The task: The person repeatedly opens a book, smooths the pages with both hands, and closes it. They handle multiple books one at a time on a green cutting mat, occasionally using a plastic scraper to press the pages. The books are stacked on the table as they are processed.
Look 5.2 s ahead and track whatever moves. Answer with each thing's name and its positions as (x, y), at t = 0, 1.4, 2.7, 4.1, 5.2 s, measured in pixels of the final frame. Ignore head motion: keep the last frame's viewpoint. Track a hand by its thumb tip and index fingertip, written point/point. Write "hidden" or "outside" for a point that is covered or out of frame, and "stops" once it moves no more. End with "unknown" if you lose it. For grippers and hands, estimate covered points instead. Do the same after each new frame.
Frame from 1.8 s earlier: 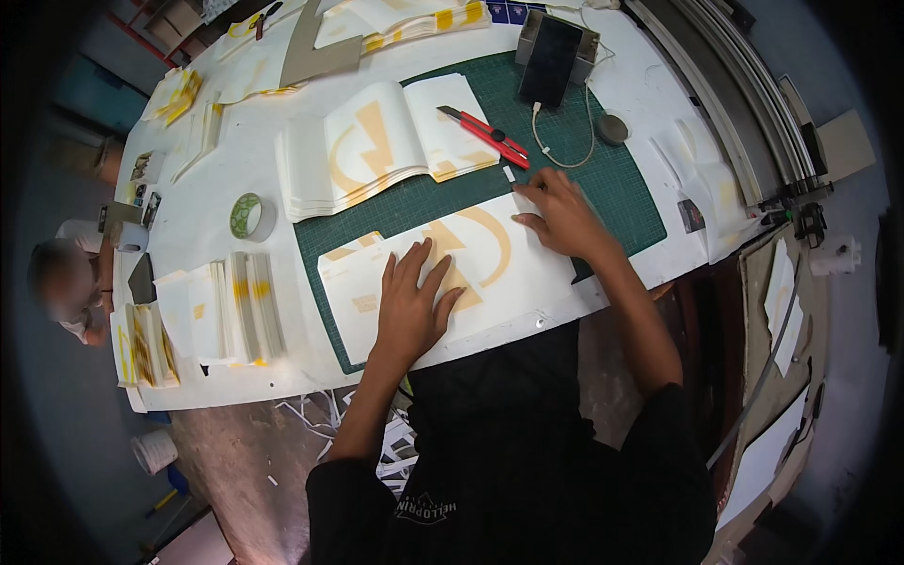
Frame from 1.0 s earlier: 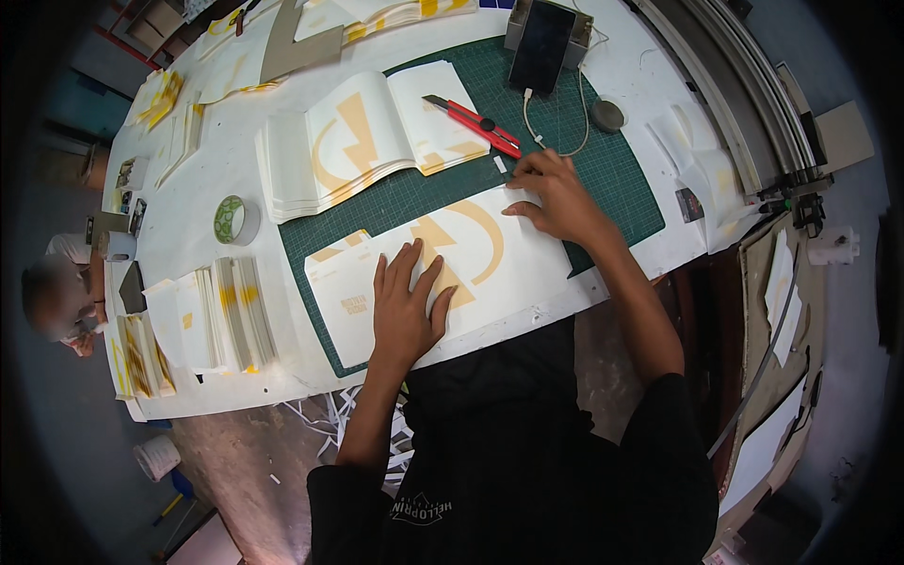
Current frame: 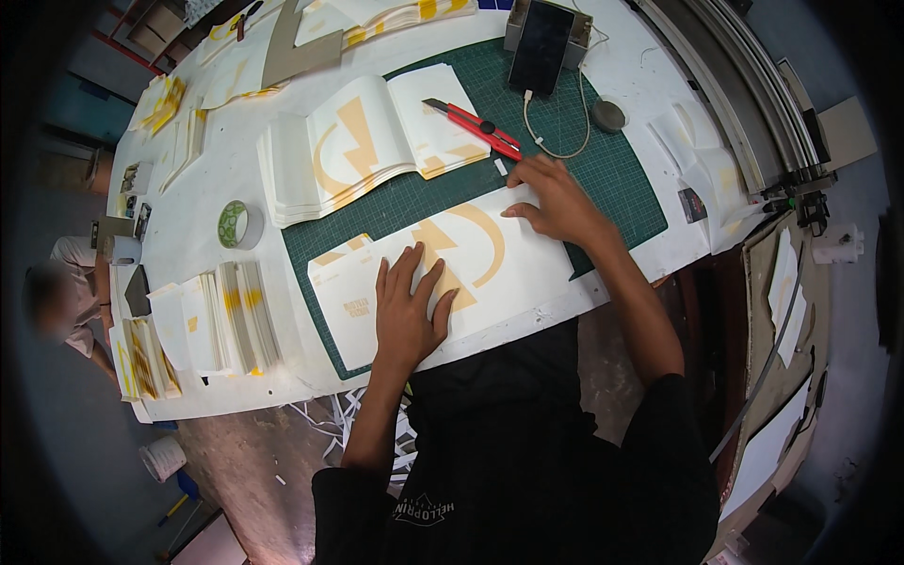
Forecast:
white paper sheet with yellow print: (442, 275) (419, 281) stops
right hand: (509, 216)/(511, 186) (490, 318)/(481, 297) (477, 254)/(477, 229) (484, 253)/(483, 230) (518, 269)/(520, 242)

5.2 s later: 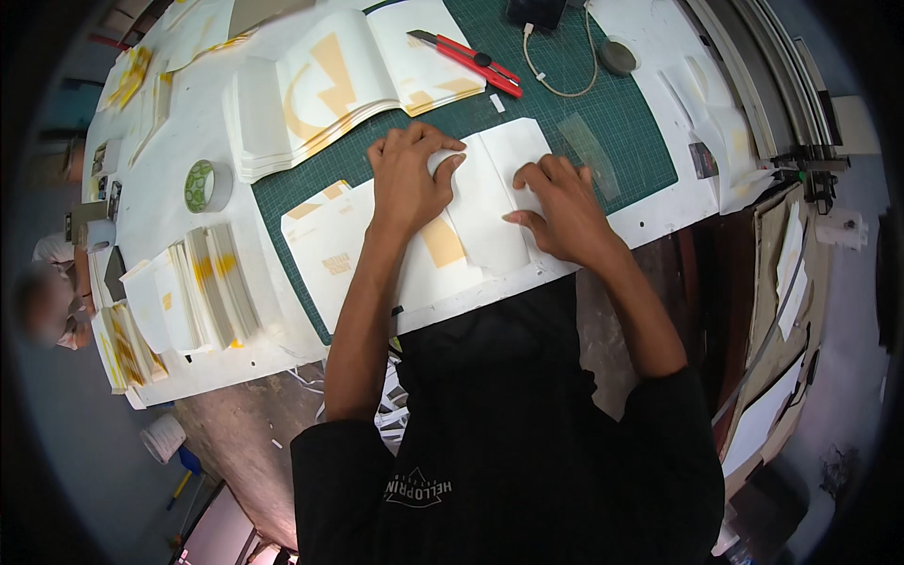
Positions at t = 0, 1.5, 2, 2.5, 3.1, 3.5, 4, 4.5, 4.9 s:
white paper sheet with yellow print: (410, 233) (413, 230) (417, 230) (417, 230) (427, 226) (434, 226) (459, 214) (476, 222) (384, 170)
translucent plastic scraper: (589, 154) (485, 119) (540, 293) (617, 183) stops
left hand: (455, 161)/(459, 152) (453, 159)/(445, 141) (454, 159)/(447, 142) (455, 153)/(446, 136) (462, 149)/(450, 129) (492, 185)/(494, 151) (479, 165)/(467, 92) (477, 155)/(467, 125) (240, 130)/(252, 115)
right hand: (516, 217)/(518, 187) (500, 136)/(492, 115) (571, 282)/(556, 276) (513, 271)/(511, 232) (558, 237)/(580, 210) (554, 241)/(584, 216) (544, 241)/(582, 199) (581, 176)/(619, 130) (552, 274)/(506, 218)

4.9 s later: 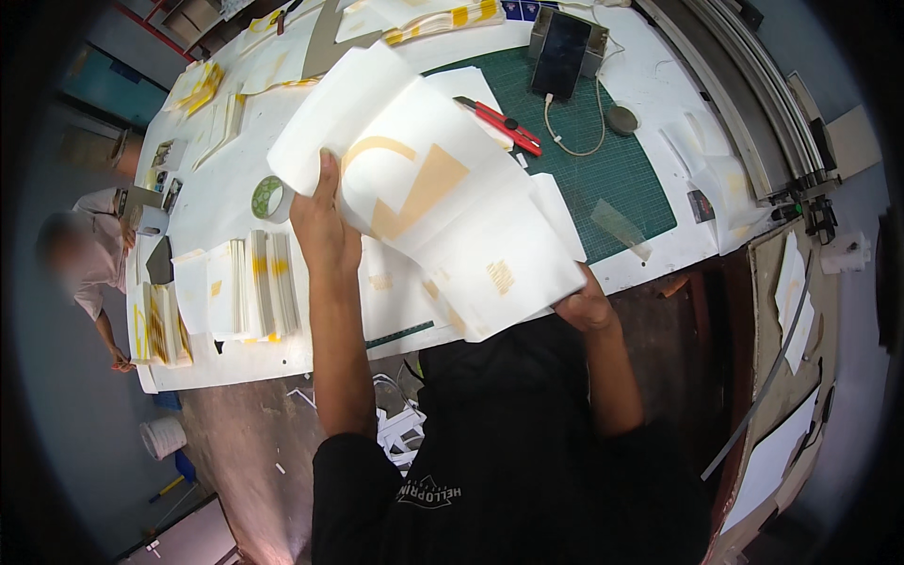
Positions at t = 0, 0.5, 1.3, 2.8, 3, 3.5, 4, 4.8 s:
white paper sheet with yellow print: (431, 202) (442, 253) (466, 251) stops
left hand: (325, 152)/(331, 145) (347, 288)/(335, 279) (465, 262)/(457, 244) (571, 536)/(618, 524) (580, 363)/(583, 333) outside/(530, 564) (529, 360)/(535, 320) (476, 279)/(474, 257)
right hand: (559, 297)/(525, 254) (538, 233)/(539, 228) (534, 229)/(543, 233) (553, 258)/(562, 235) stops

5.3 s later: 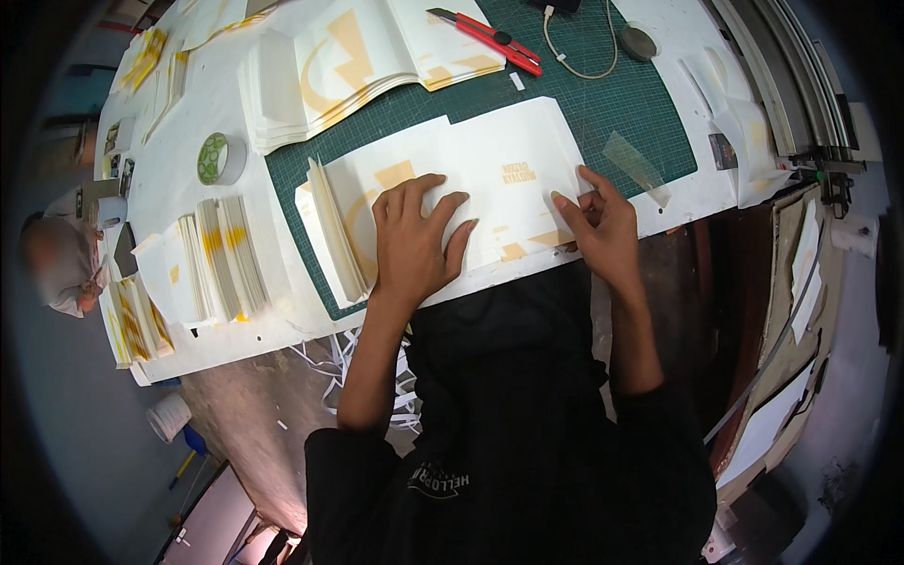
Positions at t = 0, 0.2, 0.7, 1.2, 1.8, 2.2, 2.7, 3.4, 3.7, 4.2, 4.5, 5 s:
white paper sheet with yellow print: (445, 198) (446, 198) (416, 207) (412, 209) (406, 211) (404, 210) (404, 208) (405, 208) (402, 210) (392, 217) stops
left hand: (465, 225)/(461, 199) (464, 224)/(460, 199) (430, 206)/(401, 167) (412, 204)/(416, 193) (394, 213)/(401, 201) (401, 214)/(397, 205) (401, 213)/(400, 205) (403, 214)/(401, 203) (408, 216)/(402, 204) (420, 253)/(405, 206) stops
right hand: (557, 201)/(570, 182) (558, 219)/(567, 213) (474, 269)/(467, 249) (499, 232)/(487, 215) (487, 250)/(472, 216) (481, 245)/(465, 216) (482, 247)/(463, 216) (486, 246)/(466, 216) (489, 244)/(466, 215) (494, 241)/(474, 213) stops

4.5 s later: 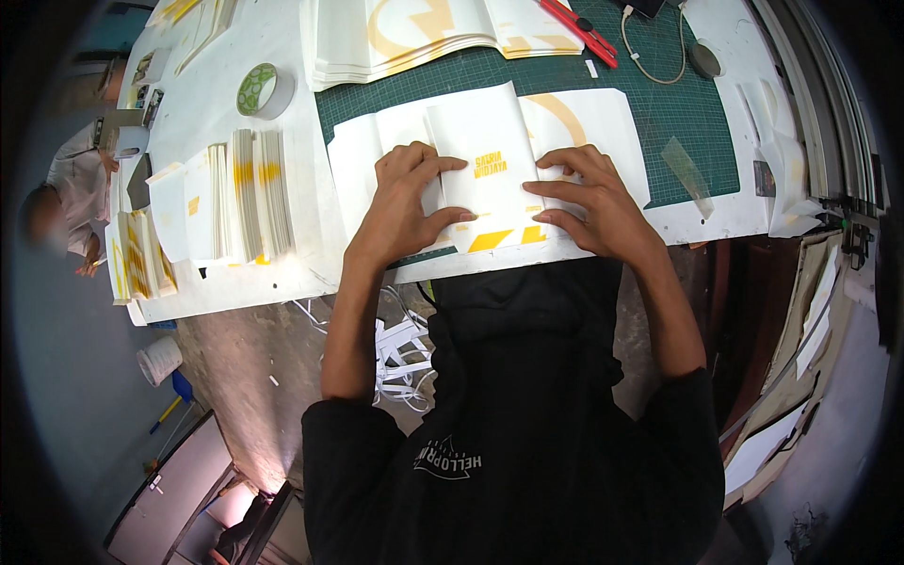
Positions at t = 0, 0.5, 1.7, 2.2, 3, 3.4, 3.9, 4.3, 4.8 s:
translucent plastic scraper: (686, 177) (686, 177) (686, 177) (686, 177) (686, 177) (683, 174) (628, 171) (540, 192) (546, 200)
right hand: (545, 217)/(529, 190) (544, 221)/(530, 192) (509, 115)/(528, 73) (508, 105)/(529, 69) (555, 218)/(578, 162) (676, 183)/(702, 176) (623, 183)/(629, 155) (551, 211)/(538, 172) (555, 216)/(540, 180)

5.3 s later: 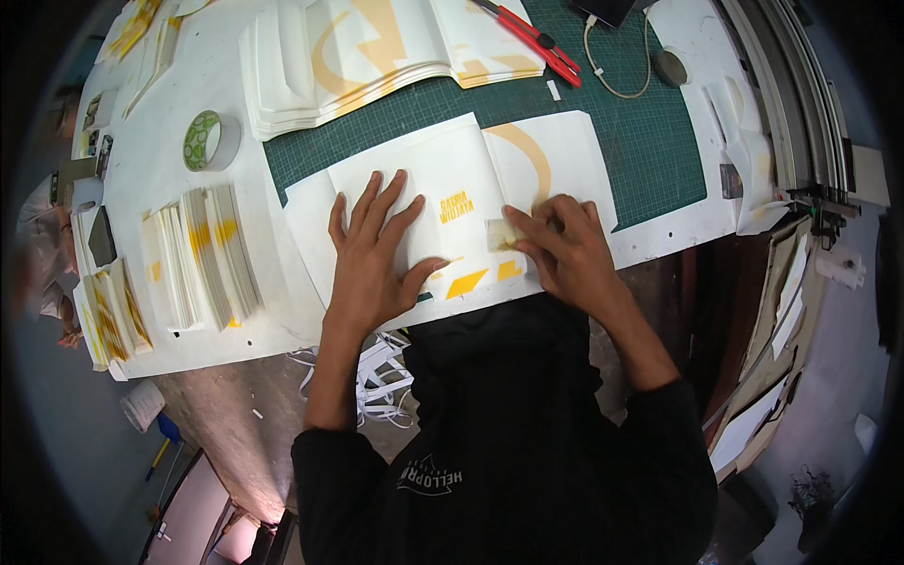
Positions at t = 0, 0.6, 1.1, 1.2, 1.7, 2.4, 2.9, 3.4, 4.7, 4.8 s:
translucent plastic scraper: (507, 234) (486, 96) (492, 203) (503, 250) (572, 221) (532, 233) (507, 206) (480, 83) (647, 170) (647, 170)
right hand: (523, 245)/(507, 210) (492, 103)/(493, 88) (517, 208)/(507, 204) (530, 248)/(519, 246) (580, 223)/(583, 213) (536, 244)/(535, 221) (511, 218)/(510, 191) (481, 97)/(483, 77) (506, 269)/(503, 242) (498, 267)/(491, 241)

